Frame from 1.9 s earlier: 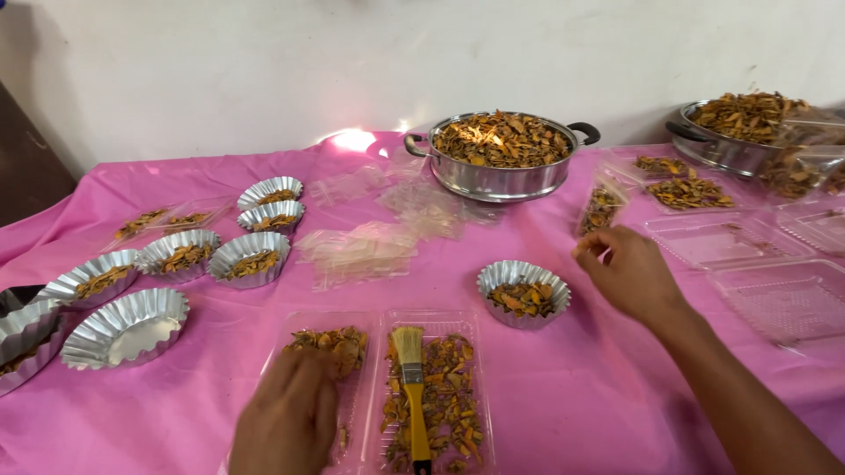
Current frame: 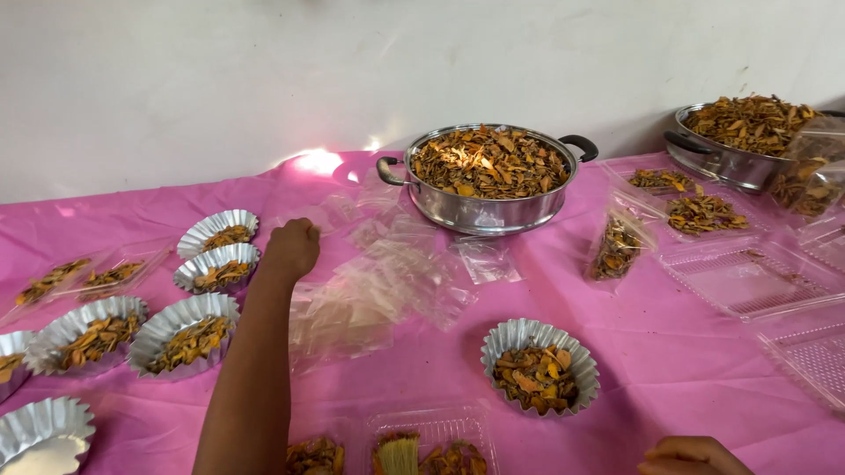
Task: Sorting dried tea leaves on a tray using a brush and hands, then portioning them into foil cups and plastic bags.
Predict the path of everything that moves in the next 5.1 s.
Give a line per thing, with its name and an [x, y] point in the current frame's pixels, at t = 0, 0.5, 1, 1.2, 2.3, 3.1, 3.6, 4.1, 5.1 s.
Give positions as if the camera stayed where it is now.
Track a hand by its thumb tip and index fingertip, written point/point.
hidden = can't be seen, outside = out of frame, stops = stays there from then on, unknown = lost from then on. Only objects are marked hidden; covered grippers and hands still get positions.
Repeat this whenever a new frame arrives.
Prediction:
small clear plastic zip bag: hidden [375, 219] [409, 176] [561, 279] [617, 440] [553, 470] [554, 460] [570, 469] [546, 458]
left hand: [314, 230]/[312, 248] [371, 240]/[357, 224] [370, 190]/[382, 199] [499, 283]/[507, 293] outside outside outside outside/[535, 472] outside

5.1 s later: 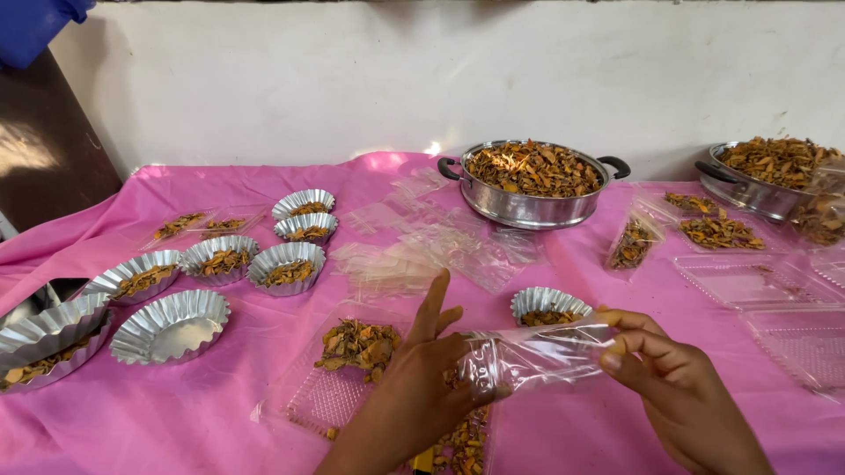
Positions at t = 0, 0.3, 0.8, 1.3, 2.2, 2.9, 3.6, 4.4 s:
small clear plastic zip bag: [539, 356] [534, 367] [536, 375] [555, 355] [687, 347] [670, 381] [666, 379] [607, 369]
round fluted foil cup: [551, 311] [551, 311] [551, 311] [551, 311] [567, 325] [545, 338] [570, 378] [570, 378]
left hand: [505, 394]/[478, 375] [501, 407]/[497, 376] [500, 412]/[463, 406] [524, 401]/[533, 349] [542, 303]/[515, 303] [498, 320]/[479, 328] [551, 415]/[556, 396] [571, 349]/[566, 349]
right hand: [609, 357]/[609, 365] [607, 365]/[597, 372] [610, 368]/[610, 389] [561, 423]/[613, 303] [648, 360]/[683, 304] [640, 405]/[660, 340] [627, 407]/[656, 333] [587, 400]/[619, 330]

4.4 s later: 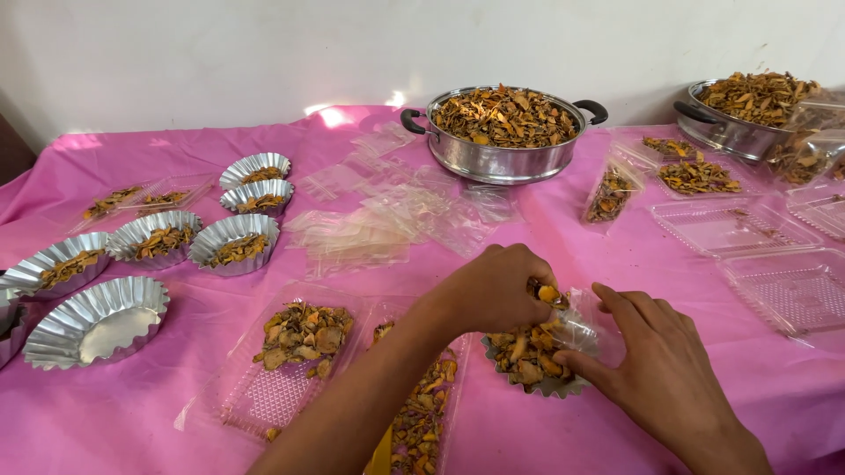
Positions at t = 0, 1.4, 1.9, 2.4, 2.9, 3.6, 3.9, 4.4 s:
small clear plastic zip bag: [584, 327] [659, 310] [632, 316] [593, 326] [582, 329] [581, 331] [582, 327] [668, 333]
left hand: [546, 313]/[541, 312] [538, 358]/[545, 343] [527, 321]/[531, 320] [553, 306]/[564, 301] [562, 305]/[571, 307] [553, 312]/[560, 298] [552, 300]/[570, 294] [539, 320]/[538, 315]
right hand: [563, 360]/[595, 287] [628, 342]/[665, 275] [593, 349]/[644, 273] [565, 350]/[606, 277] [559, 351]/[598, 281] [553, 352]/[591, 282] [553, 354]/[593, 280] [649, 329]/[673, 266]

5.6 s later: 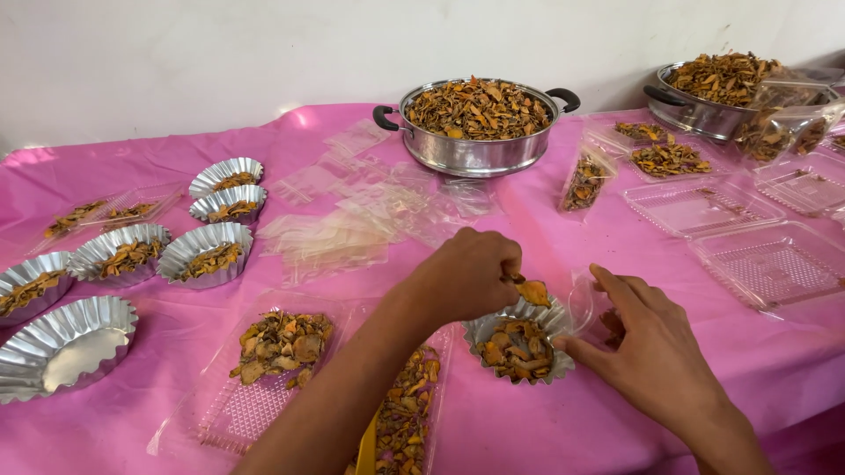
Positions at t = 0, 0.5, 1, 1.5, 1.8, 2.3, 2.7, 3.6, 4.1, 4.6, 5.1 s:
small clear plastic zip bag: [591, 310] [563, 321] [622, 292] [635, 305] [626, 305] [584, 304] [571, 309] [572, 310] [582, 311] [594, 318] [623, 312]
left hand: [499, 293]/[492, 287] [532, 299]/[534, 301] [532, 268]/[536, 283] [516, 360]/[528, 346] [503, 325]/[513, 336] [514, 270]/[519, 274] [534, 290]/[541, 284] [551, 277]/[560, 256] [534, 283]/[573, 272] [540, 324]/[594, 318] [518, 359]/[531, 337]
right hand: [562, 343]/[592, 269] [540, 349]/[567, 271] [592, 317]/[640, 248] [614, 314]/[647, 249] [596, 317]/[636, 250] [550, 332]/[595, 259] [546, 337]/[587, 264] [543, 339]/[584, 264] [559, 335]/[594, 258] [562, 331]/[593, 264] [606, 306]/[633, 247]

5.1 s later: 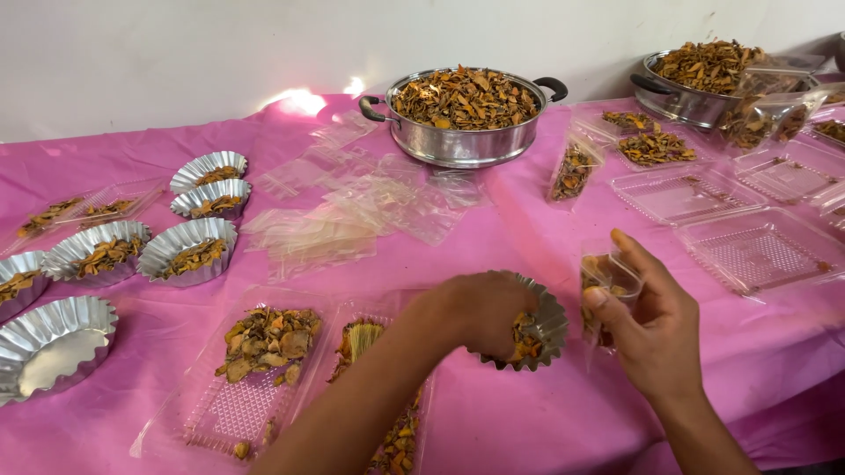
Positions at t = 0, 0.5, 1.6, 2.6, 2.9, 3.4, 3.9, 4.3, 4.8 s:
small clear plastic zip bag: [607, 297] [608, 290] [588, 297] [560, 304] [557, 304] [564, 313] [574, 324] [581, 323] [591, 321]
left hand: [506, 347]/[518, 324] [492, 322]/[505, 326] [499, 327]/[502, 326] [531, 271]/[539, 277] [533, 294]/[552, 289] [533, 277]/[553, 291] [550, 294]/[539, 334] [616, 328]/[564, 358] [633, 315]/[584, 359]
right hand: [592, 291]/[617, 232] [578, 315]/[628, 242] [564, 317]/[601, 245] [537, 323]/[573, 250] [535, 326]/[571, 249] [535, 329]/[574, 254] [546, 328]/[577, 257] [552, 329]/[558, 273] [559, 326]/[567, 269]

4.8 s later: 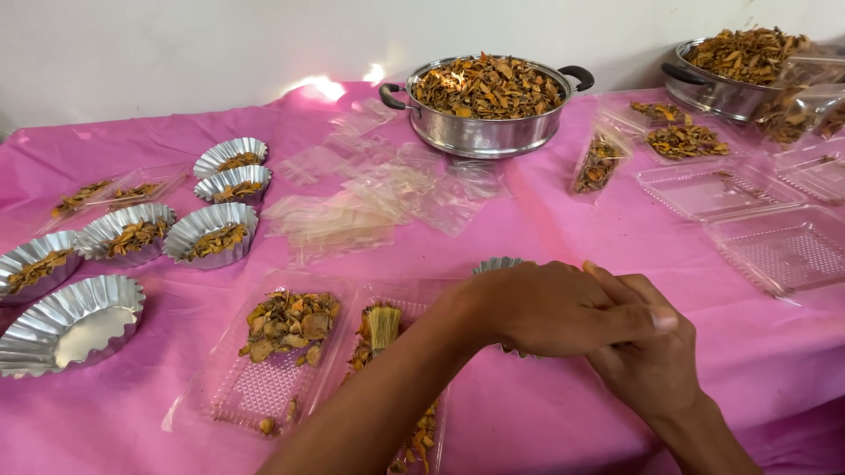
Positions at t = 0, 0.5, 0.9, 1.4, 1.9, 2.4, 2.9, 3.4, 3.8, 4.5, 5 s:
small clear plastic zip bag: [617, 319] [627, 317] [610, 334] [610, 347] [632, 325] [514, 284] [451, 284] [445, 283] [445, 281] [440, 284] [433, 281]
round fluted foil cup: [518, 305] [518, 305] [518, 305] [537, 301] [525, 288] [386, 217] [332, 221] [330, 219] [334, 223] [320, 227] [315, 224]
left hand: [672, 314]/[612, 357] [608, 308]/[580, 331] [507, 309]/[511, 303] [506, 273]/[506, 271] [468, 261]/[472, 263] [338, 166]/[331, 183] [304, 174]/[296, 184] [301, 176]/[296, 184] [309, 180]/[306, 185] [314, 187]/[309, 193] [312, 182]/[309, 186]
right hand: [583, 322]/[594, 265] [582, 327]/[595, 253] [588, 320]/[594, 280] [593, 317]/[595, 292] [650, 317]/[619, 259] [485, 324]/[506, 238] [416, 317]/[449, 241] [410, 313]/[444, 239] stops

